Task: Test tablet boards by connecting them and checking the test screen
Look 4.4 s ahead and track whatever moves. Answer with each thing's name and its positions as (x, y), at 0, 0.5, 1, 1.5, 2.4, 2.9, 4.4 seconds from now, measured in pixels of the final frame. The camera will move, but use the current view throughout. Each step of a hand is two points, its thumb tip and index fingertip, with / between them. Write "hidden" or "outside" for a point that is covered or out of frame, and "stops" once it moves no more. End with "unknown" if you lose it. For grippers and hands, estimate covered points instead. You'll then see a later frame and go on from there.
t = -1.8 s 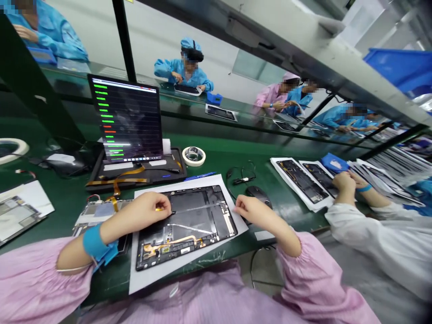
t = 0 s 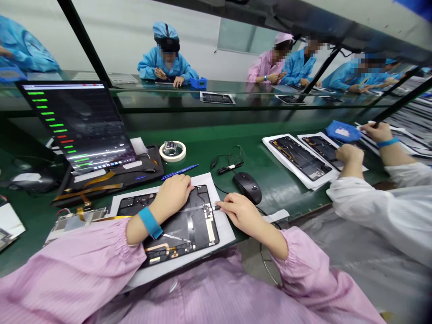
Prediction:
left hand: (192, 187)/(189, 189) (196, 185)/(194, 190) (197, 183)/(195, 188) (172, 162)/(175, 163) (116, 155)/(104, 135) (157, 173)/(159, 166) (188, 186)/(186, 189)
right hand: (223, 208)/(215, 205) (226, 212)/(218, 207) (223, 211)/(215, 208) (227, 206)/(225, 203) (228, 207)/(228, 202) (229, 209)/(227, 202) (223, 212)/(219, 208)

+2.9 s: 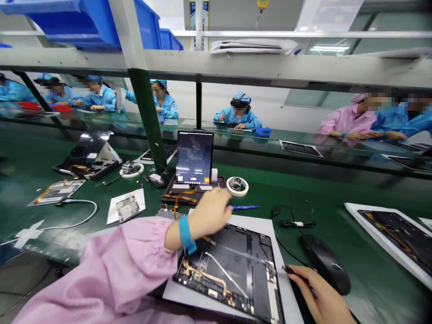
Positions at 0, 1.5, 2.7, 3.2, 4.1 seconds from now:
open tablet chassis on white foam sheet: (231, 270) (226, 268) (224, 257) (224, 264) (228, 260)
black plug cable: (289, 270) (284, 277) (279, 285) (294, 263) (292, 257)
left hand: (229, 206)/(231, 200) (247, 228)/(244, 230) (251, 228)/(246, 232) (251, 229)/(245, 234) (173, 168)/(175, 165)
right hand: (294, 280)/(291, 269) (287, 280)/(281, 271) (282, 292)/(278, 283) (303, 273)/(292, 263) (293, 264)/(291, 254)

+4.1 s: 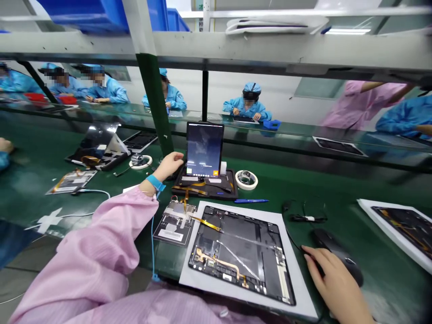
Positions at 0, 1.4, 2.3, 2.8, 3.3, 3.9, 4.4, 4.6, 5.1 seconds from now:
black plug cable: (304, 251) (305, 251) (320, 323) stops
left hand: (183, 161)/(184, 157) (223, 173)/(228, 166) (260, 217)/(248, 220) (263, 222)/(247, 227) stops
right hand: (305, 258)/(303, 248) (307, 258)/(303, 249) (322, 282)/(312, 265) (295, 259)/(294, 257) (289, 266)/(285, 246) (330, 248)/(338, 233) (327, 249)/(335, 236) (326, 250)/(332, 238) (329, 251)/(338, 236)

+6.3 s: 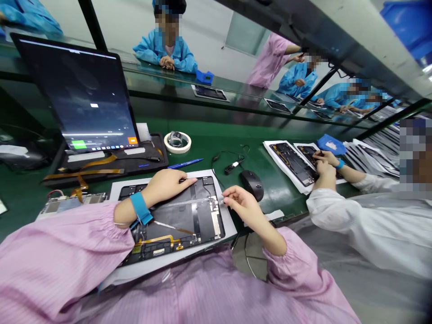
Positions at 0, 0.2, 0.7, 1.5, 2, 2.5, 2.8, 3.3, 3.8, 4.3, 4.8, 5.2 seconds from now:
open tablet chassis on white foam sheet: (174, 219) (174, 218) (173, 218) (180, 216) (179, 215) (164, 222) stops
blue pen: (186, 164) (186, 164) (186, 164) (186, 164) (186, 164) (186, 164) (186, 164) (181, 163) (236, 179) (237, 188) (238, 187) (188, 159)
orange flex ribbon cable: hidden hidden hidden hidden hidden hidden (133, 204) (133, 204) (148, 208) (149, 208) (149, 210) (138, 188)
left hand: (197, 179)/(183, 188) (197, 179)/(183, 188) (197, 178)/(184, 187) (199, 177)/(186, 184) (199, 177)/(185, 185) (193, 171)/(188, 166) (63, 119)/(59, 111) (94, 136)/(91, 131) (152, 210)/(141, 208) (142, 208)/(144, 211) (146, 210)/(145, 214) (146, 194)/(143, 198)
right hand: (223, 199)/(223, 196) (221, 199)/(221, 196) (219, 209)/(218, 194) (245, 182)/(251, 170) (230, 199)/(226, 189) (228, 202)/(223, 201) (233, 199)/(227, 189) (199, 161)/(196, 163) (215, 178)/(216, 179) (215, 189)/(219, 191) (217, 183)/(219, 186) (202, 157)/(198, 155)

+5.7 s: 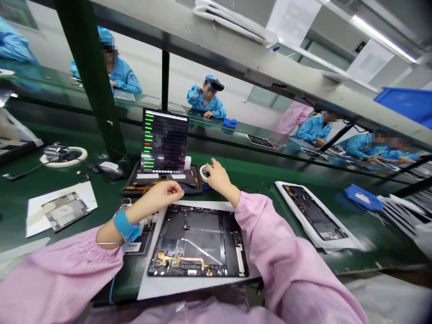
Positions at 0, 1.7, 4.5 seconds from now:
open tablet chassis on white foam sheet: (314, 212) (314, 212) (256, 175)
left hand: (185, 194)/(181, 196) (186, 183)/(181, 187) (246, 213)/(255, 207)
right hand: (212, 176)/(207, 165) (235, 135)/(235, 135) (278, 175)/(277, 175)

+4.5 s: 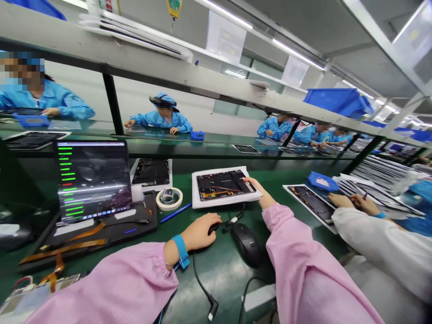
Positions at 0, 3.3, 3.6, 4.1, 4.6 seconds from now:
open tablet chassis on white foam sheet: (223, 184) (220, 193) stops
open tablet chassis on white foam sheet: hidden (136, 317) (172, 296) (158, 296) (138, 312)
orange flex ribbon cable: hidden hidden hidden (87, 235) (109, 266)
left hand: (213, 233)/(223, 223) (65, 323)/(86, 276) (81, 285)/(98, 257) (94, 242)/(99, 236) (118, 275)/(122, 276)
right hand: (243, 179)/(241, 180) (206, 276)/(202, 262) (217, 265)/(214, 259) (202, 265)/(201, 260) (167, 273)/(167, 271)

